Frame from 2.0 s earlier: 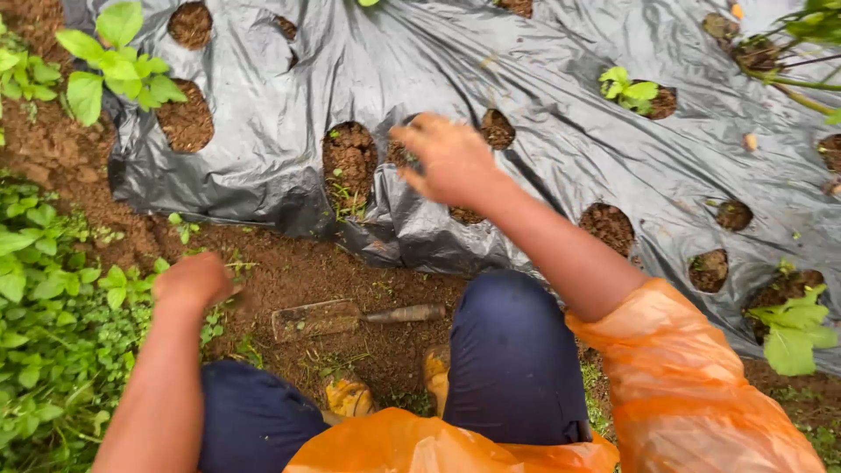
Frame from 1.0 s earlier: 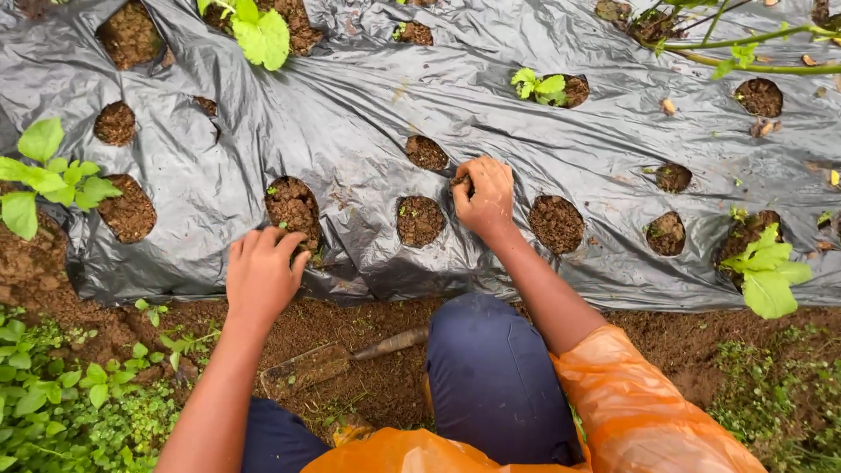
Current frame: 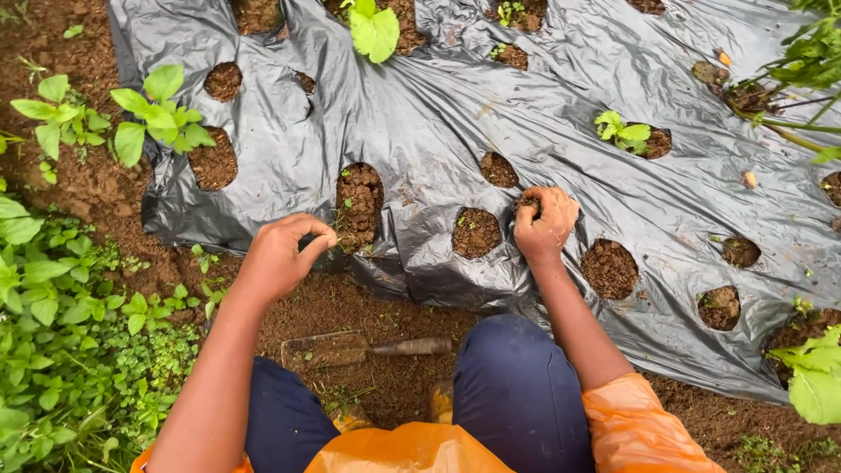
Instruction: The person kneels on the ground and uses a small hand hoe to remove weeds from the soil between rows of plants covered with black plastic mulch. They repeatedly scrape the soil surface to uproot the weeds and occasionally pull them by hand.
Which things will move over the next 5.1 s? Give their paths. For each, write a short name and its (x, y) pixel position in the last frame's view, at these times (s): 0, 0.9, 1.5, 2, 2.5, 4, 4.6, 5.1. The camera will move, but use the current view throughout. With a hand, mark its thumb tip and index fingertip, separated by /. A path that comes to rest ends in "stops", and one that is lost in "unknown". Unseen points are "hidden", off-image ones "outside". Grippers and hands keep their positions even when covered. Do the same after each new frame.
small weed tuft with muddy roots: (342, 238) (112, 267) hidden hidden hidden hidden hidden hidden
handful of small weeds and soil: (528, 205) (529, 209) (530, 208) (535, 199) (533, 67) outside outside outside
left hand: (333, 239)/(333, 236) (55, 295)/(79, 313) (145, 337)/(108, 334) (468, 130)/(451, 104) (475, 130)/(456, 100) (471, 127)/(456, 92) stops
right hand: (534, 203)/(524, 201) (536, 210)/(527, 198) (535, 207)/(526, 198) (533, 201)/(527, 195) (518, 68)/(517, 65) outside outside outside

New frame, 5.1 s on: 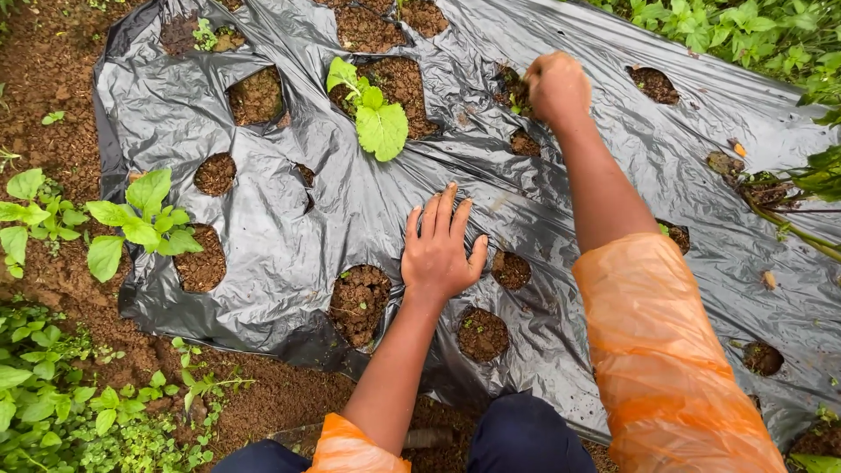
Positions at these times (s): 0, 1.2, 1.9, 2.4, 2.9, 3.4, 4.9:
hand hoe with flat rectangular blade: (418, 439) (418, 439) (418, 439) (374, 383) (324, 339) (269, 328) (208, 338)
handful of small weeds and soil: (526, 87) (152, 446) hidden hidden hidden hidden hidden
left hand: (483, 235)/(467, 198) (166, 445)/(158, 415) outside outside outside outside outside
right hand: (536, 79)/(528, 85) (480, 203)/(473, 198) (326, 445)/(293, 437) (403, 443)/(393, 416) (317, 429)/(317, 394) (269, 419)/(265, 382) (218, 421)/(208, 388)

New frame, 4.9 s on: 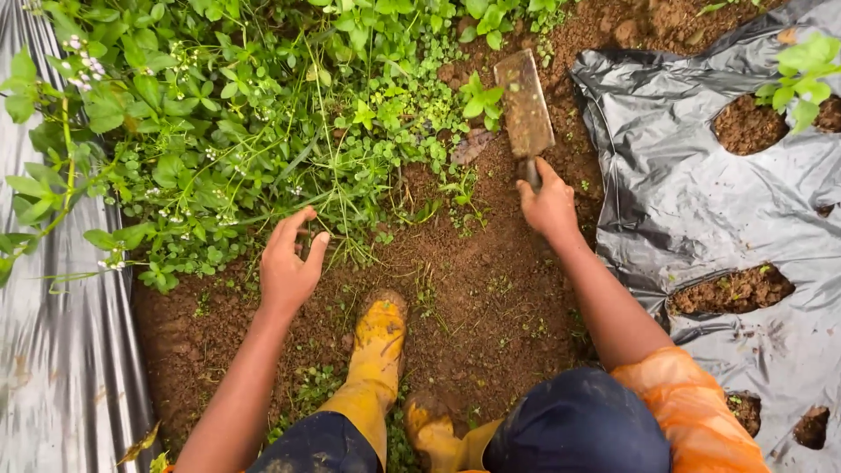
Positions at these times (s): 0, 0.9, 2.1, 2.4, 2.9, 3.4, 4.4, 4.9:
hand hoe with flat rectangular blade: (528, 134) (510, 163) (552, 178) (535, 173) (509, 141) (478, 154) (471, 201) (472, 235)
long thin grass stalk: (328, 151) (328, 151) (328, 151) (328, 151) (313, 180) (304, 182) (298, 185) (311, 182)
left hand: (325, 236)/(313, 212) (324, 238)/(326, 225) (341, 248)/(340, 228) (345, 247)/(345, 232) (319, 246)/(328, 238) (310, 247)/(322, 242) (295, 249)/(303, 249) (313, 241)/(326, 245)
right hand: (511, 186)/(530, 163) (501, 216)/(515, 192) (539, 229)/(557, 211) (522, 229)/(538, 210) (491, 190)/(508, 174) (476, 205)/(487, 188) (473, 254)/(481, 230) (471, 288)/(480, 263)

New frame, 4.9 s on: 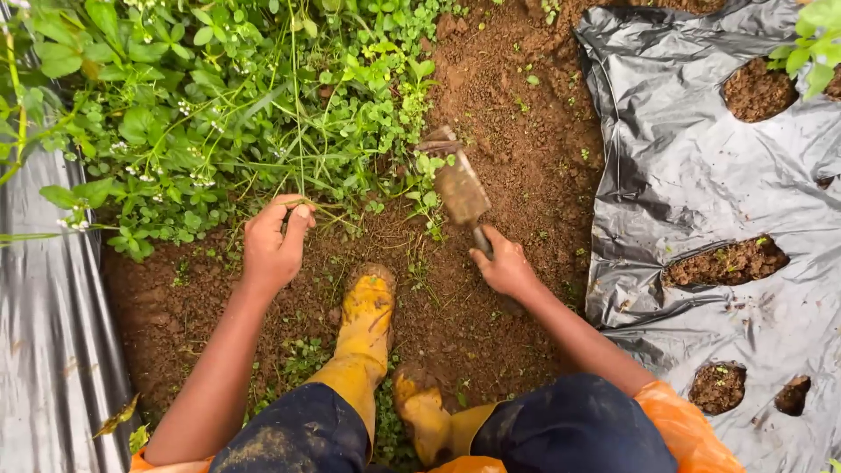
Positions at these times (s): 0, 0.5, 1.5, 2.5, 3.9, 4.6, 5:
hand hoe with flat rectangular blade: (468, 206) (496, 85) (476, 117) (454, 165) (463, 202) (497, 117) (462, 129)
long thin grass stalk: (300, 134) (289, 144) (283, 145) (277, 146) (274, 165) stops
left hand: (301, 208)/(315, 212) (290, 219)/(303, 223) (285, 224)/(297, 229) (280, 229)/(292, 232) (272, 234)/(283, 239) stops
right hand: (466, 260)/(475, 235) (494, 145)/(507, 120) (475, 175)/(486, 154) (472, 224)/(475, 198) (472, 261)/(474, 241) (497, 168)/(506, 150) (472, 181)/(480, 160)

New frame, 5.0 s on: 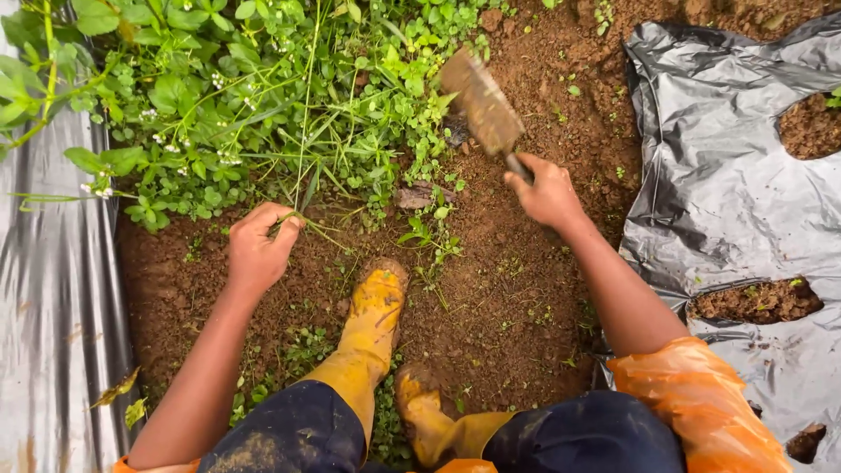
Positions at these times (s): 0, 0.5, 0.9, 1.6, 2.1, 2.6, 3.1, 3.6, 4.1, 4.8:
hand hoe with flat rectangular blade: (497, 131) (491, 127) (479, 141) (476, 140) (474, 156) (499, 137) (471, 167) (479, 166) (482, 146) (467, 166)
long thin grass stalk: (304, 142) (298, 140) (286, 140) (275, 142) (276, 146) (274, 149) (274, 147) (275, 147) (266, 143) (230, 187)
left hand: (289, 217)/(302, 222) (287, 220)/(297, 226) (276, 218)/(286, 225) (267, 224)/(277, 233) (268, 221)/(281, 230) (267, 222)/(279, 232) (267, 221)/(280, 228) (266, 218)/(279, 223) (255, 204)/(261, 206) (238, 195)/(229, 197)
right hand: (500, 186)/(510, 165) (497, 177)/(508, 160) (487, 192)/(494, 173) (479, 195)/(488, 174) (483, 219)/(485, 191) (495, 196)/(495, 177) (497, 215)/(493, 205) (502, 222)/(496, 209) (482, 215)/(485, 196) (490, 214)/(482, 205)

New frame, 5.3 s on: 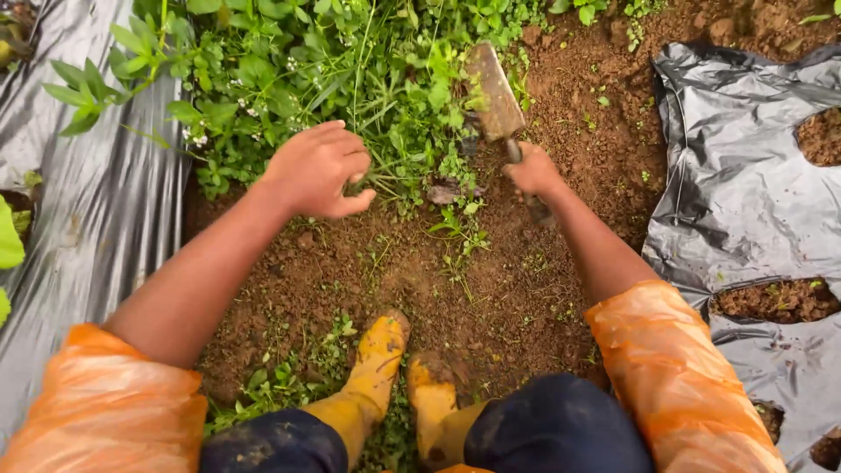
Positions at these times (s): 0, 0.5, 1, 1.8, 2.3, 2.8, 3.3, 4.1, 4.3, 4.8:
hand hoe with flat rectangular blade: (503, 121) (476, 155) (476, 173) (486, 155) (470, 187) (528, 171) (525, 194) (436, 274) (488, 248) (514, 182)
left hand: (371, 190)/(356, 178) (374, 198)/(385, 168) (358, 209)/(365, 196) (346, 200)/(355, 191) (339, 197)/(346, 192) (328, 194)/(341, 178) (326, 188)/(310, 156) (322, 191)/(311, 163) (320, 184)/(306, 157) (324, 188)/(314, 167)
right hand: (505, 174)/(508, 165) (483, 203)/(483, 190) (485, 224)/(486, 213) (488, 212)/(490, 201) (487, 236)/(485, 223) (525, 240)/(529, 222) (535, 256)/(533, 239) (500, 303)/(489, 296) (539, 291)/(527, 274) (515, 219)/(520, 225)

